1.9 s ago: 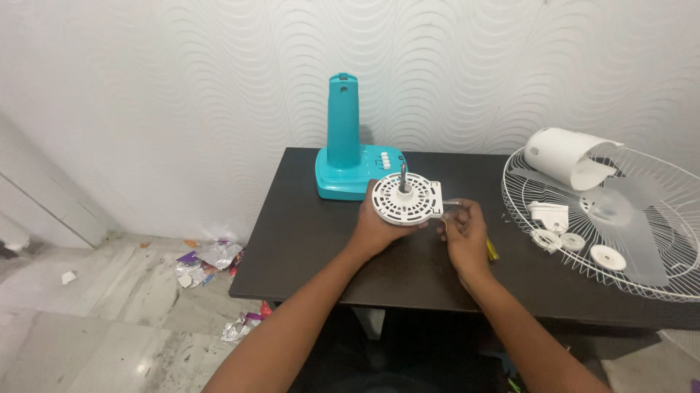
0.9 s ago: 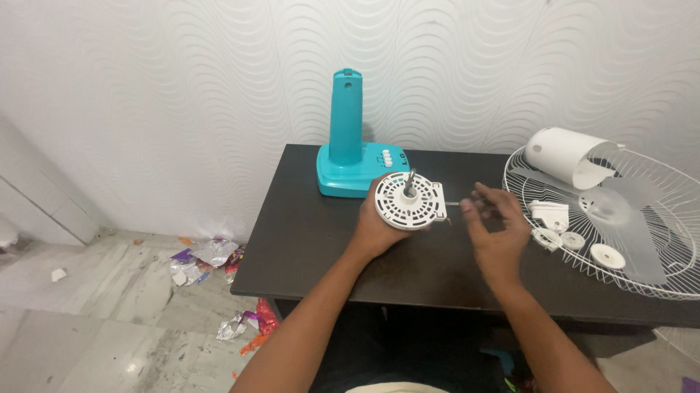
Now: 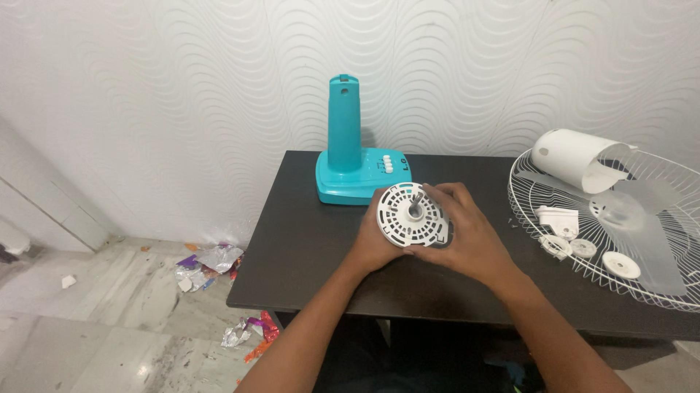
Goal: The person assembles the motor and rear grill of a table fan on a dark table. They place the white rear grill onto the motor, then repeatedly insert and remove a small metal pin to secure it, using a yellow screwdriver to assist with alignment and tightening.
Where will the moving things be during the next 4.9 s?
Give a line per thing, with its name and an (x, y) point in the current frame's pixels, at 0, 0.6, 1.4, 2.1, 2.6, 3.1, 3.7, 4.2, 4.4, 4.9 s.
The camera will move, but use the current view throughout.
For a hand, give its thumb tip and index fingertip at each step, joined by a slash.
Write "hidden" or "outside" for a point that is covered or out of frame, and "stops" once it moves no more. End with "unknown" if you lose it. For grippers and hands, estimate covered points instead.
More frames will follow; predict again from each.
small metal screw: hidden hidden hidden hidden hidden hidden hidden hidden (444, 196) (413, 227)
left hand: (427, 242)/(402, 189) (419, 244)/(396, 185) (411, 242)/(397, 188) (409, 250)/(396, 200) (406, 249)/(396, 207) (412, 252)/(396, 199) (409, 250)/(397, 213) stops
right hand: (408, 253)/(424, 187) (407, 247)/(417, 186) (410, 243)/(408, 183) (414, 249)/(405, 185) (413, 252)/(407, 188) (414, 258)/(403, 195) (417, 257)/(406, 194) (439, 212)/(438, 175) (450, 200)/(443, 190) (423, 232)/(414, 222)

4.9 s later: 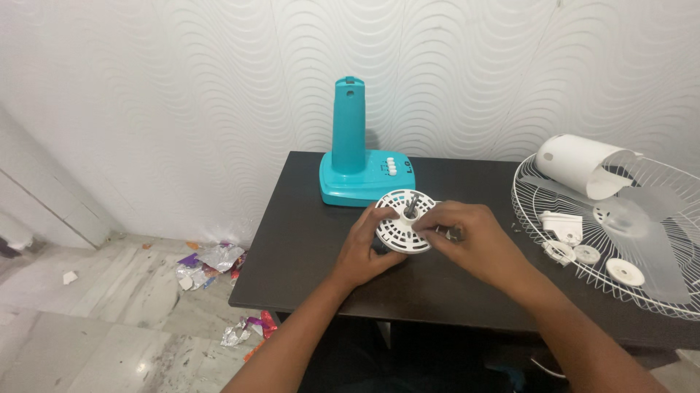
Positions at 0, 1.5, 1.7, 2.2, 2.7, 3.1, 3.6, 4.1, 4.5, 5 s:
right hand: (424, 236)/(415, 226) (416, 247)/(411, 237) (413, 247)/(409, 236) (413, 245)/(413, 234) (413, 245)/(410, 236) (411, 247)/(409, 237) (423, 240)/(418, 228) (418, 243)/(415, 230) (420, 244)/(415, 232) (420, 251)/(414, 238)

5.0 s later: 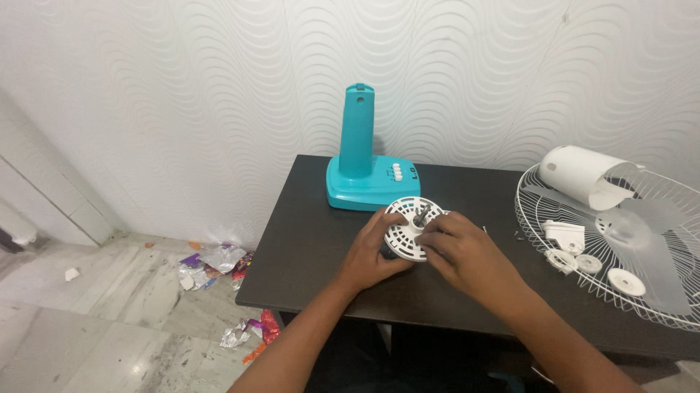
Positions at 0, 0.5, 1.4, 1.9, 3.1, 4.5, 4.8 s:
yellow screwdriver: hidden (493, 250) (463, 205) (431, 214) (426, 228) (423, 221) (424, 229)
right hand: (426, 254)/(420, 242) (494, 250)/(504, 239) (478, 199)/(478, 177) (438, 208)/(441, 187) (429, 209)/(457, 209) (435, 212)/(423, 193) (420, 210)/(440, 212)

